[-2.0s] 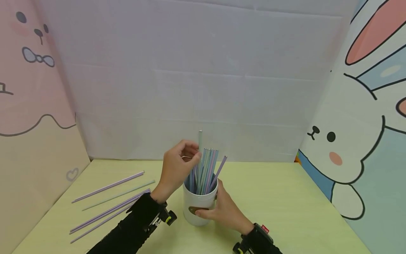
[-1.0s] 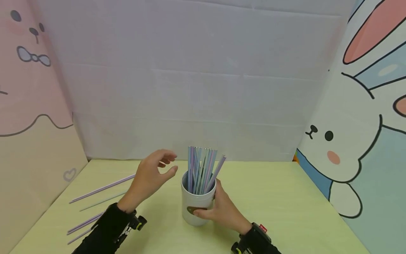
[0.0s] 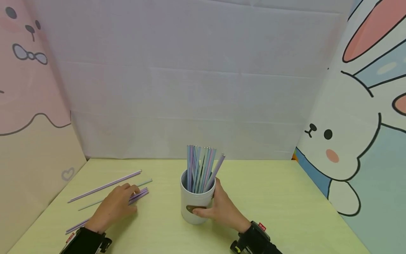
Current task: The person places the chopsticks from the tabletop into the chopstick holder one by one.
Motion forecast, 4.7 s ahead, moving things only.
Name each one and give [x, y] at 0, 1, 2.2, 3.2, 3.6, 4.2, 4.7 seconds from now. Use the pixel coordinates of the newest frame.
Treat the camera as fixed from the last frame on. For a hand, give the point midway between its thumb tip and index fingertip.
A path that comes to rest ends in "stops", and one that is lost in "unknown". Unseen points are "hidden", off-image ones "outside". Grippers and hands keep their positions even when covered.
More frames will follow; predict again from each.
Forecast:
purple chopstick: [108, 217] [116, 220] [183, 141] [196, 168] hidden hidden hidden
left hand: [137, 201] [137, 207] [182, 130] [194, 155] [194, 161] [165, 169] [144, 193]

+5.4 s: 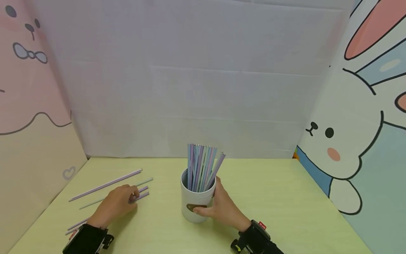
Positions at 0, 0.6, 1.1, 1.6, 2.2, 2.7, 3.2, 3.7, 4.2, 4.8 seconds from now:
purple chopstick: [108, 213] [116, 215] [147, 180] [178, 140] [195, 159] [196, 171] hidden hidden hidden hidden
left hand: [136, 201] [140, 203] [157, 165] [176, 126] [194, 143] [195, 157] [191, 160] [161, 165] [140, 191] [137, 200]

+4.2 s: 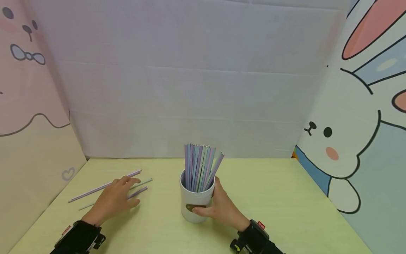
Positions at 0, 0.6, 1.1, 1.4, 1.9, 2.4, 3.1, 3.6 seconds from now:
purple chopstick: [108, 209] [113, 211] [123, 198] [143, 181] [171, 148] [185, 148] [192, 169] hidden
left hand: [139, 191] [136, 201] [144, 187] [156, 164] [172, 134] [182, 131] [190, 154] [191, 162]

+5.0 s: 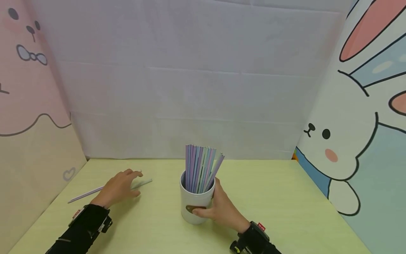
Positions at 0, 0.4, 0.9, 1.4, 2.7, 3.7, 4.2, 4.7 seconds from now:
green chopstick: [116, 195] [116, 196] [117, 201] [133, 190] [193, 155] [198, 176] hidden hidden
left hand: [140, 184] [136, 190] [136, 195] [144, 179] [191, 143] [197, 166] [188, 161] [163, 153]

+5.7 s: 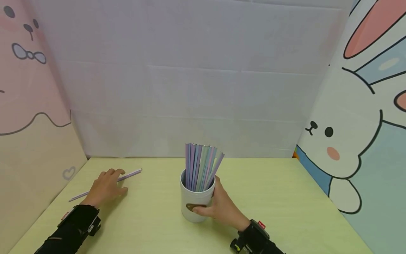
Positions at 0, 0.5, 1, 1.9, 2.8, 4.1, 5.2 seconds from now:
purple chopstick: [105, 186] [108, 189] [118, 197] [169, 141] [195, 164] hidden hidden
left hand: [125, 181] [124, 186] [130, 188] [167, 135] [192, 158] [163, 155] [126, 180]

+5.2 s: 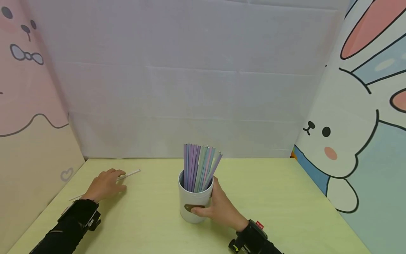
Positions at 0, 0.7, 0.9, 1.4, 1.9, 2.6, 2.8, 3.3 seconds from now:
white chopstick: [105, 185] [109, 194] [111, 196] [132, 179] [166, 154] [188, 151] [189, 161] [187, 172]
left hand: [124, 181] [125, 188] [127, 188] [145, 170] [166, 147] [184, 142] [186, 150] [184, 164]

